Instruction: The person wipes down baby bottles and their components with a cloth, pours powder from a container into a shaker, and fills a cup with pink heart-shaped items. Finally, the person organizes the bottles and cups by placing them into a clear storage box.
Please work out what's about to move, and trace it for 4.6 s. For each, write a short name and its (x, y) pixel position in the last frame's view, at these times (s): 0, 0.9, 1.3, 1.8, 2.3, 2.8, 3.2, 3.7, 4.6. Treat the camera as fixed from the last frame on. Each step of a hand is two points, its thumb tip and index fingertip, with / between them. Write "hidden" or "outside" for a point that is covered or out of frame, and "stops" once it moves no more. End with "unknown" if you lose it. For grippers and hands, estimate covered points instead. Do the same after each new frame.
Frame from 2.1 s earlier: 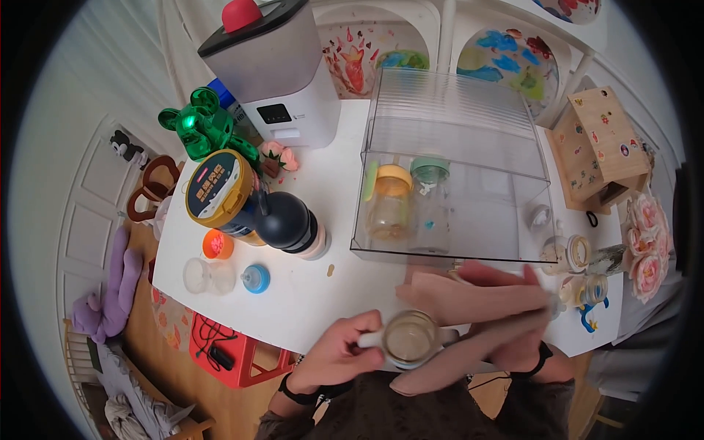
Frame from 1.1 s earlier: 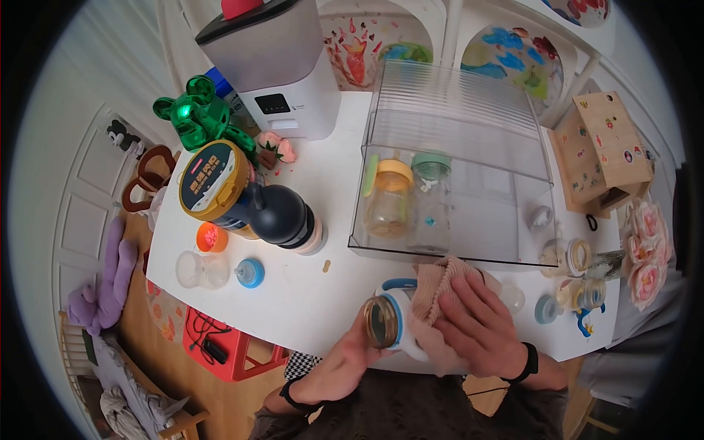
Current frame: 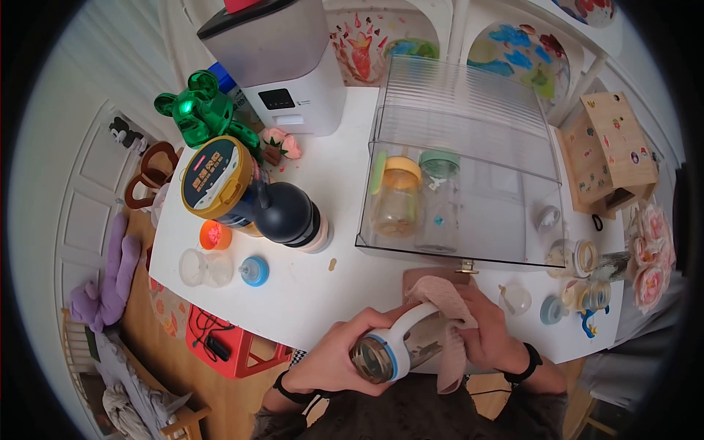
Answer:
baby bottle with white and blue handles: (405, 344) (385, 332) (303, 331) (156, 323) (159, 261) (167, 245) stops
pink cloth: (445, 316) (433, 305) (424, 308) (415, 309) (419, 307) (427, 307) (416, 332) (445, 317) (441, 311)
left hand: (392, 384)/(395, 326) (388, 372)/(367, 305) (300, 372)/(251, 299) (156, 331)/(133, 317) (157, 263)/(141, 250) (156, 258)/(136, 234) (266, 403)/(257, 381) (397, 348)/(422, 338) (390, 346)/(425, 335)
right hand: (448, 330)/(441, 295) (446, 341)/(435, 333) (468, 332)/(439, 314) (454, 315)/(437, 297) (455, 325)/(444, 301) (427, 357)/(420, 307) (432, 327)/(406, 296) (392, 230)/(372, 195) (383, 210)/(373, 184)

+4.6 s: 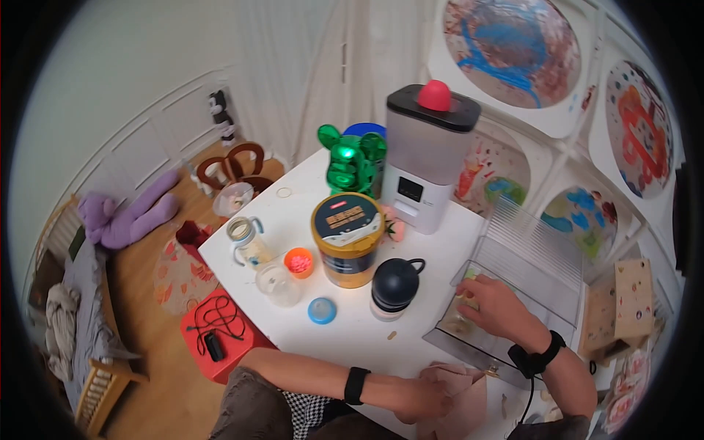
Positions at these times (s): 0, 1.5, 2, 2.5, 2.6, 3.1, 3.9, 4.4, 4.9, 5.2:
wide amber-tinted bottle body: (461, 315) (465, 308) (465, 305) (478, 316) (479, 319) (503, 332) (426, 397) (431, 403) (418, 418) (408, 420)
yellow bottle lid with green handles: (471, 280) (485, 284) (486, 284) (487, 293) (487, 298) (513, 310) (466, 369) (478, 398) (464, 418) (453, 430)
left hand: (406, 413)/(436, 413) (442, 347)/(461, 320) (437, 344)/(445, 333) (434, 345)/(445, 332) (435, 344)/(445, 331) (449, 349)/(458, 327) (425, 428)/(444, 364) (431, 424)/(445, 365) (406, 437)/(447, 396) (390, 439)/(442, 410)
right hand: (463, 309)/(465, 289) (484, 345)/(484, 296) (482, 343)/(485, 287) (494, 310)/(494, 297) (503, 308)/(503, 298) (538, 319)/(542, 311) (473, 426)/(508, 384) (454, 426)/(476, 372) outside/(471, 385) outside/(462, 402)

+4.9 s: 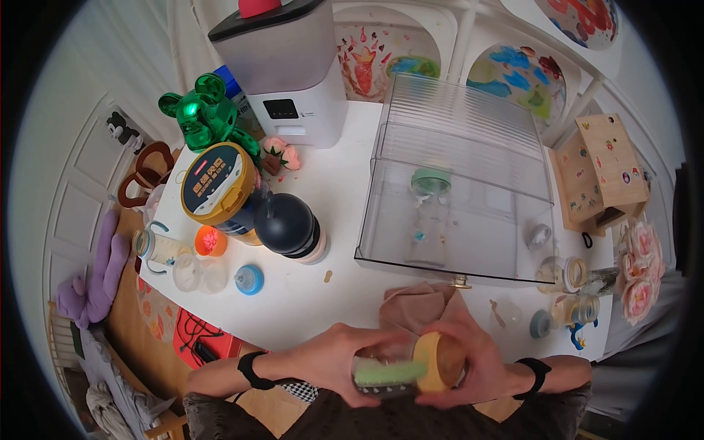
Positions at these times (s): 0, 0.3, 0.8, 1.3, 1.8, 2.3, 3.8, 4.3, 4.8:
wide amber-tinted bottle body: (385, 371) (372, 379) (380, 366) (362, 390) (362, 369) (367, 359) (288, 315) (273, 299) (273, 298)
yellow bottle lid with green handles: (438, 362) (424, 385) (435, 369) (406, 388) (419, 362) (424, 347) (476, 337) (468, 341) (421, 356)
left hand: (373, 402)/(405, 339) (350, 414)/(403, 361) (371, 389)/(382, 328) (330, 408)/(367, 380) (338, 390)/(367, 355) (351, 385)/(368, 327) (295, 347)/(281, 295) (289, 330)/(258, 282) (386, 395)/(391, 363)
right hand: (416, 400)/(424, 326) (435, 402)/(404, 365) (422, 401)/(414, 345) (415, 405)/(387, 413) (431, 377)/(410, 388) (427, 387)/(419, 324) (469, 360)/(487, 335) (465, 365)/(461, 336) (443, 368)/(413, 360)

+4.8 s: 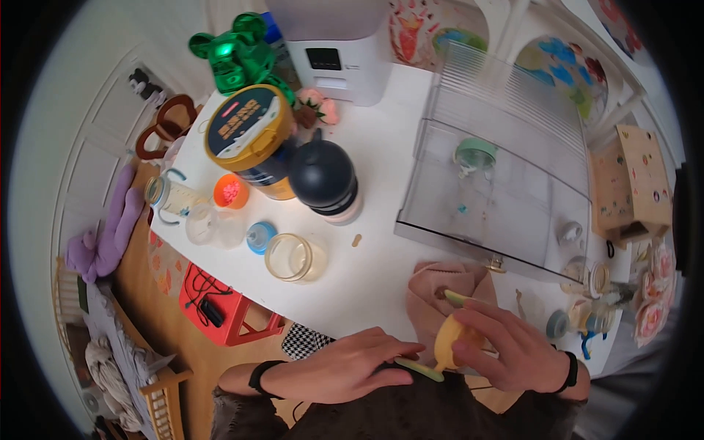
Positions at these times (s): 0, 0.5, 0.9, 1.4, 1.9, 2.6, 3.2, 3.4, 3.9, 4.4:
pink cloth: (449, 300) (449, 300) (482, 314) (468, 327) (470, 346) (520, 323) (463, 342) (480, 338) (473, 333) (490, 312)
yellow bottle lid with green handles: (453, 340) (441, 302) (438, 301) (454, 329) (442, 333) (446, 335) (420, 325) (426, 333) (390, 350) (167, 349)
left hand: (410, 379)/(420, 344) (405, 342)/(418, 330) (408, 338)/(414, 324) (442, 358)/(436, 345) (445, 347)/(407, 348) (440, 379)/(446, 283) (428, 372)/(435, 281) (426, 382)/(435, 286) (409, 390)/(391, 304) (208, 396)/(147, 295)
right hand: (472, 355)/(447, 343) (489, 328)/(516, 277) (490, 335)/(497, 320) (450, 363)/(457, 334) (447, 364)/(469, 306) (536, 333)/(536, 311) (461, 351)/(467, 316) (446, 344)/(457, 298) (470, 324)/(471, 310) (499, 308)/(504, 293)

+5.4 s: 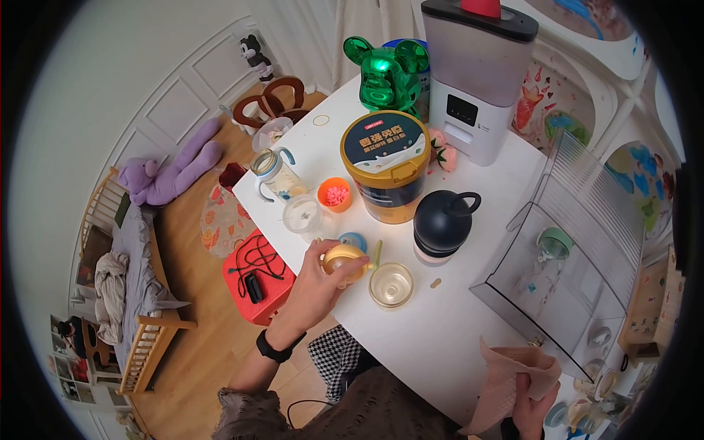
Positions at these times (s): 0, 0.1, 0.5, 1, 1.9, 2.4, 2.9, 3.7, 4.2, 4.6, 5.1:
pink cloth: (512, 379) (512, 379) (505, 382) (487, 359) (524, 388) (515, 385) stops
yellow bottle lid with green handles: (344, 263) (345, 261) (360, 256) stops
tall clear bottle body: (539, 284) (539, 284) (539, 284) (539, 284) (539, 284) (539, 284) (539, 284) (553, 279) (567, 300) (606, 341) (489, 391)
green and white bottle lid with straw: (554, 243) (554, 243) (554, 243) (554, 243) (554, 243) (554, 243) (554, 243) (544, 243) (540, 270) (615, 262) (544, 392)
left hand: (349, 283)/(363, 257) (350, 281)/(368, 257) (358, 279)/(382, 251) (345, 301)/(363, 249) (508, 390)/(539, 374) (524, 366)/(553, 348) (528, 328)/(546, 310) (512, 328)/(531, 317) (513, 327)/(531, 317) (534, 385)/(557, 326) (466, 416)/(513, 342)
right hand: (522, 375)/(531, 367) (521, 374)/(528, 367) (519, 382)/(529, 368) (480, 398)/(511, 359) (543, 407)/(558, 383) (559, 407)/(575, 384) (578, 328)/(589, 296) (537, 315)/(562, 292) (563, 332)/(587, 289) (576, 386)/(629, 331) (537, 435)/(579, 354)

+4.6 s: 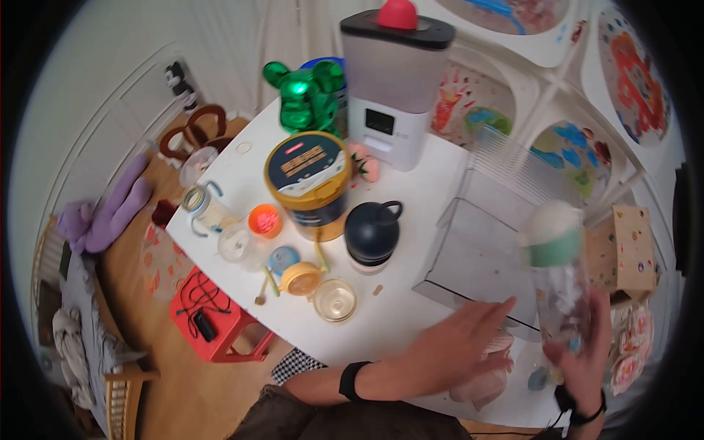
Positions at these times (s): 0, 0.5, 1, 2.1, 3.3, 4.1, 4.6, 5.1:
tall clear bottle body: (562, 304) (459, 376) (453, 378) (434, 369) (432, 368) (416, 337) (401, 325) (395, 319)
green and white bottle lid with straw: (552, 234) (512, 364) (491, 378) (475, 374) (478, 382) (539, 377) (516, 386) (492, 381)
left hand: (501, 360)/(507, 303) (444, 403)/(466, 327) (419, 400)/(463, 344) (414, 383)/(443, 336) (409, 381)/(443, 339) (401, 358)/(404, 305) (399, 353)/(380, 305) (420, 372)/(424, 336)
right hand: (545, 349)/(584, 289) (522, 401)/(537, 321) (472, 404)/(483, 346) (461, 411)/(477, 344) (460, 423)/(479, 356) (519, 414)/(543, 372) (501, 409)/(526, 365) (479, 398)/(501, 361)

